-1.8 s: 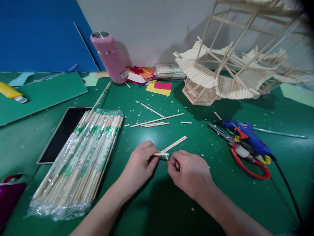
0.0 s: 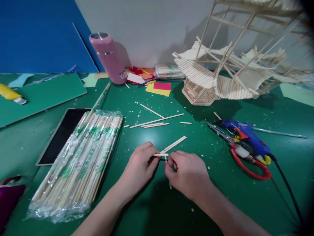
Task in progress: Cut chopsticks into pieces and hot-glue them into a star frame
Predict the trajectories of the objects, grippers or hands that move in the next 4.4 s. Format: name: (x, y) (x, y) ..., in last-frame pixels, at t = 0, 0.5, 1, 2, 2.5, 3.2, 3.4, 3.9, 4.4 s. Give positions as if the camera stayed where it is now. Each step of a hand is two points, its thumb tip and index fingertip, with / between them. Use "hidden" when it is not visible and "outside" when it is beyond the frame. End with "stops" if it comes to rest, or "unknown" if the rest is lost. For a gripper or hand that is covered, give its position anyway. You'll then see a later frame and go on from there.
blue hot glue gun: (247, 136) (247, 136) (247, 136) (247, 136) (245, 136) (243, 137) (230, 145) (206, 155) (203, 154)
short cut chopstick piece: (161, 155) (147, 140) (176, 174) (184, 161) stops
left hand: (157, 156)/(161, 161) (153, 148)/(155, 142) (170, 176)/(172, 177) (156, 154)/(159, 152) (156, 153)/(159, 151) (153, 151)/(154, 157) (154, 152)/(156, 153) (158, 156)/(161, 158) (157, 156)/(160, 160)
right hand: (170, 161)/(171, 168) (191, 152)/(187, 151) (186, 179)/(178, 177) unknown

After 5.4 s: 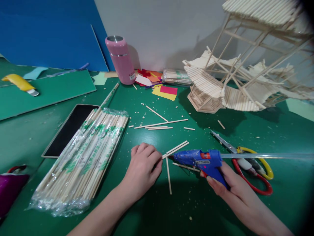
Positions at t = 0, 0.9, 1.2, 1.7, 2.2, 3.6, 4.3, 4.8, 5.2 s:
blue hot glue gun: (205, 161) (205, 161) (206, 160) (208, 161) (233, 147) (243, 146) stops
short cut chopstick piece: (185, 167) (185, 167) (185, 167) (185, 167) (185, 167) (177, 158) (177, 158) (180, 159) (180, 159)
right hand: (210, 180)/(203, 164) (210, 180)/(203, 165) (210, 180)/(205, 162) (211, 179)/(206, 164) (234, 165)/(235, 154) (185, 160)/(183, 163) (184, 160)/(182, 162) (193, 164)/(192, 157) (194, 162)/(190, 162)

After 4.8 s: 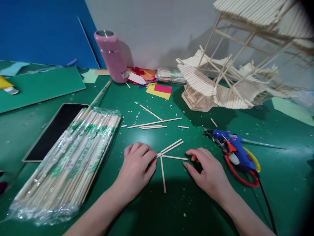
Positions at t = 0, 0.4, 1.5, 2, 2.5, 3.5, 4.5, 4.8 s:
left hand: (155, 158)/(158, 160) (156, 158)/(158, 160) (156, 158)/(158, 160) (147, 150)/(150, 147) (156, 185)/(165, 183) (153, 163)/(155, 160) stops
right hand: (188, 162)/(186, 155) (188, 161)/(184, 160) (187, 162)/(184, 165) (194, 157)/(187, 157) (198, 157)/(190, 157) (187, 163)/(185, 165) stops

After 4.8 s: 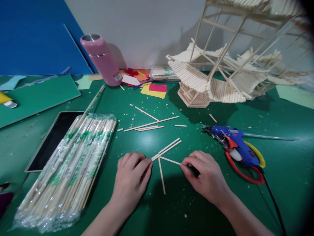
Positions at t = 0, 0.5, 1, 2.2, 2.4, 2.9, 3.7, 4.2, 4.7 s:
short cut chopstick piece: (155, 157) (155, 157) (155, 157) (153, 158) (153, 157) (151, 154) (151, 155) (152, 155) (140, 155)
left hand: (149, 165)/(153, 163) (150, 164)/(153, 162) (150, 164)/(153, 158) (149, 162)/(147, 165) (147, 160)/(146, 165) (144, 154)/(146, 158) (144, 153)/(147, 157) (145, 154)/(149, 156) (109, 143)/(120, 135)
right hand: (185, 166)/(183, 167) (184, 166)/(183, 167) (197, 157)/(190, 157) (184, 171)/(180, 170) (185, 170)/(180, 169) (184, 169)/(180, 168) (176, 142)/(170, 141) (169, 142)/(163, 141) (175, 154)/(169, 151)

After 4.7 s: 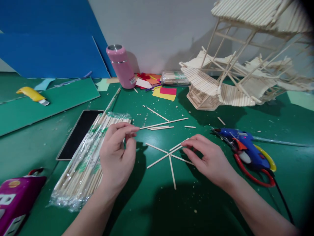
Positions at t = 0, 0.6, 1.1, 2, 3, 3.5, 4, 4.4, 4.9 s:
blue hot glue gun: (245, 142) (245, 142) (245, 142) (245, 142) (245, 142) (243, 140) (243, 141) (239, 137) (206, 135)
short cut chopstick piece: (157, 148) (157, 148) (158, 148) (159, 148) (165, 151) (165, 152) (165, 151) (165, 149) (160, 147)
left hand: (131, 136)/(140, 130) (144, 140)/(150, 137) (143, 139)/(150, 137) (147, 140)/(152, 138) (160, 151)/(165, 149) (162, 152)/(164, 155) (162, 151)/(163, 153) (158, 149)/(162, 150) (155, 148)/(158, 149)
right hand: (187, 150)/(181, 147) (180, 190)/(175, 181) (180, 190)/(174, 180) (180, 189)/(174, 180) (241, 144)/(241, 134) (245, 150)/(252, 144) (246, 149)/(248, 149) (247, 150)/(237, 144) (211, 152)/(205, 139)

